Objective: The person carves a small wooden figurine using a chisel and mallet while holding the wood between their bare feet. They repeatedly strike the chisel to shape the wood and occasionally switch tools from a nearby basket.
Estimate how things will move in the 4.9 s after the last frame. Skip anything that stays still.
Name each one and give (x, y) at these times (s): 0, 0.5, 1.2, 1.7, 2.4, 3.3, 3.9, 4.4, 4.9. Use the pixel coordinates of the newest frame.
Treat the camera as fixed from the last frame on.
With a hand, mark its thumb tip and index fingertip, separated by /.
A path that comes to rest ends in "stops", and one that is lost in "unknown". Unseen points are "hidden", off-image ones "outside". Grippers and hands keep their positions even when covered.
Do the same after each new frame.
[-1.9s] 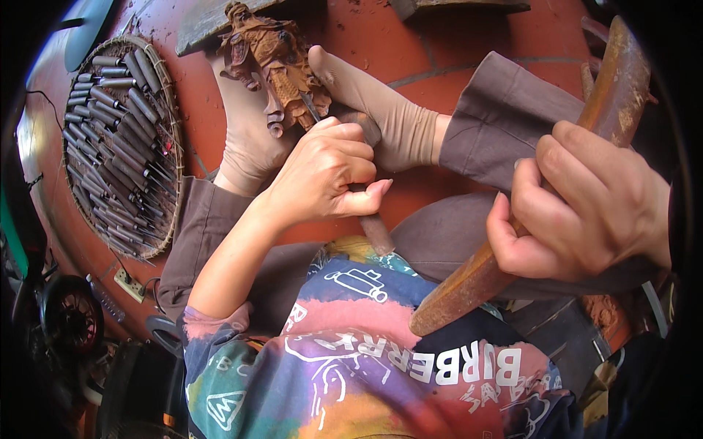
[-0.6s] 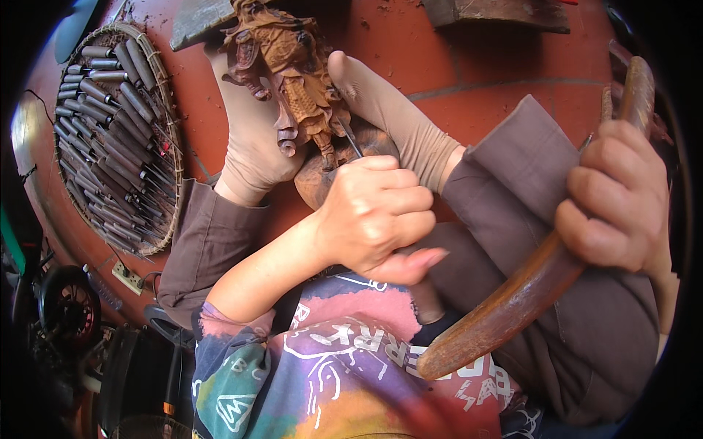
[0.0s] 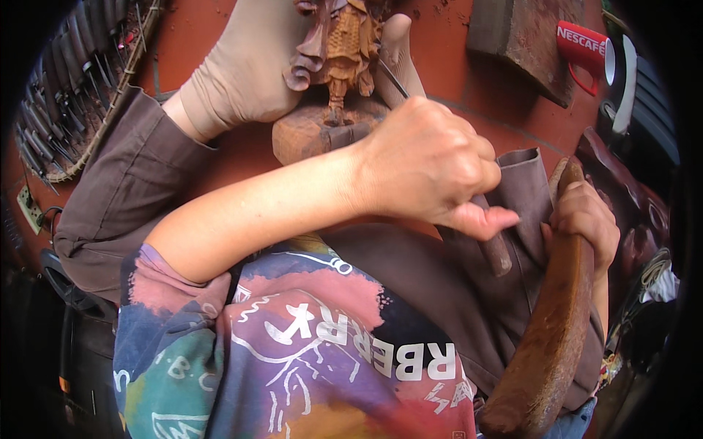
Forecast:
long curved wooden mallet: (562, 296) (549, 305) (570, 265) (571, 291) (556, 260) (544, 226) (514, 222) (511, 211) (511, 214)
thin chisel with wooden handle: (453, 176) (452, 164) (453, 180) (439, 248) (366, 197) (35, 172) (39, 146) hidden hidden
left hand: (495, 216)/(450, 180) (492, 193)/(445, 165) (495, 189)/(436, 159) (486, 274)/(427, 229) (400, 236)/(381, 190) (26, 168)/(32, 167) (42, 137)/(40, 152) (39, 120)/(39, 119) (55, 149)/(54, 151)
right hand: (539, 226)/(557, 220) (541, 224)/(561, 221) (573, 186)/(588, 192) (566, 196)/(588, 210) (546, 239)/(561, 231) (522, 232)/(527, 227) (391, 36)/(342, 49) (407, 25)/(342, 43) (405, 21)/(334, 41)

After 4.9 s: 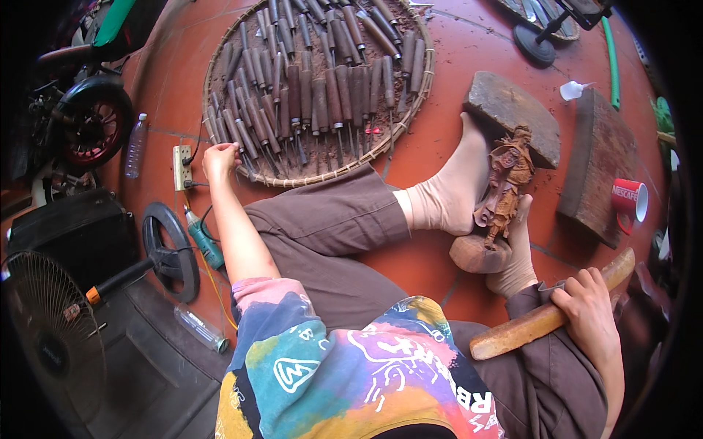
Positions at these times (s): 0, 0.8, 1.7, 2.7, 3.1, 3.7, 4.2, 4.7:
long curved wooden mallet: (558, 312) (566, 303) (561, 309) (608, 336) (610, 341) (606, 348) (607, 350) (597, 333)
chisel with thick reddish-brown handle: hidden hidden (326, 29) (551, 281) (544, 277) (535, 273) (535, 275) (546, 273)
left hand: (235, 146)/(231, 146) (257, 117)/(258, 118) (333, 25)/(326, 21) (561, 310)/(579, 292) (555, 318)/(572, 289) (547, 317)/(544, 283) (543, 321)/(542, 283) (558, 311)/(544, 275)
right hand: (527, 195)/(488, 195) (527, 199)/(493, 195) (560, 301)/(555, 296) (586, 306)/(594, 297) (570, 319)/(586, 309) (568, 319)/(581, 308) (571, 318)/(584, 306) (585, 295)/(594, 292)

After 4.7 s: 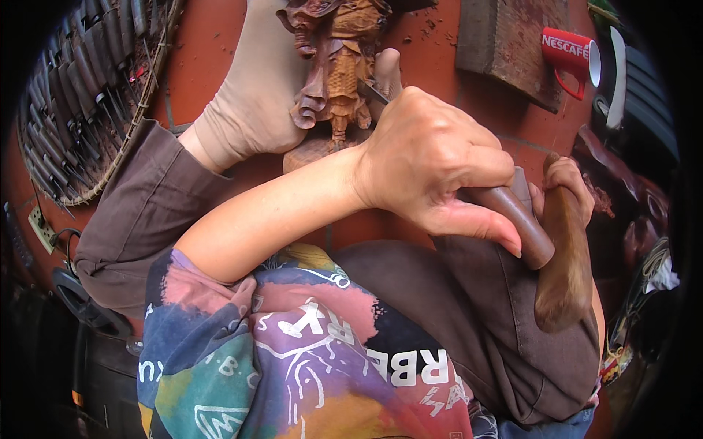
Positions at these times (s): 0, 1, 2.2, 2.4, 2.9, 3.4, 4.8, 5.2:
long curved wooden mallet: (565, 241) (570, 239) (579, 245) (605, 267) (625, 255) (577, 272) (530, 134) (479, 226)
chisel with thick reddish-brown handle: (467, 181) (471, 183) (468, 181) (479, 184) (493, 145) (461, 190) (103, 42) (128, 24)
left hand: (502, 245)/(465, 184) (491, 251)/(476, 181) (502, 251)/(468, 180) (498, 259)/(476, 175) (528, 223)/(488, 140) (494, 270)/(468, 197) (112, 43)/(105, 50) (42, 115)/(41, 120)
right hand: (535, 184)/(550, 184) (552, 178)/(565, 178) (542, 194)/(558, 193) (553, 198)/(566, 195) (557, 188)/(572, 187) (544, 212)/(556, 210) (504, 200)/(519, 173) (498, 233)/(500, 207)

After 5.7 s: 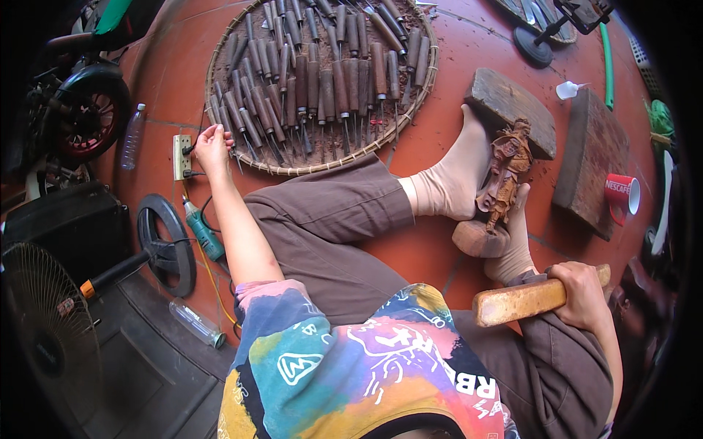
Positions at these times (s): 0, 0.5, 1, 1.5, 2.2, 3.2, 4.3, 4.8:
long curved wooden mallet: (540, 297) (540, 296) (540, 296) (537, 293) (542, 293) (560, 309) (598, 326) (596, 322)
flat chisel with dark wooden handle: hidden hidden hidden hidden hidden (244, 88) (538, 246) (533, 249)
left hand: (218, 123)/(217, 125) (213, 129)/(213, 129) (211, 129)/(211, 129) (217, 128)/(216, 128) (249, 116)/(246, 117) (251, 78)/(242, 80) (555, 296)/(547, 262) (552, 286)/(536, 257)

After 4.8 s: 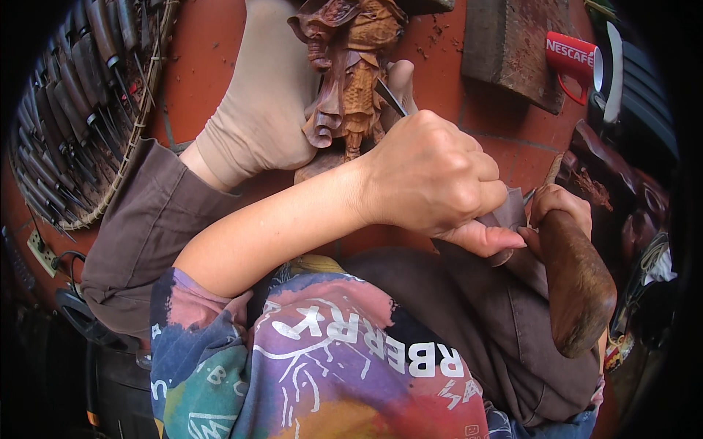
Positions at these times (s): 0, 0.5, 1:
long curved wooden mallet: (571, 267) (574, 265) (625, 272)
flat chisel with dark wooden handle: (450, 181) (454, 181) (492, 161)
left hand: (498, 243)/(460, 198) (506, 243)/(460, 196) (560, 188)/(489, 165)
right hand: (518, 229)/(538, 218) (518, 229)/(538, 219) (552, 231)/(569, 210)

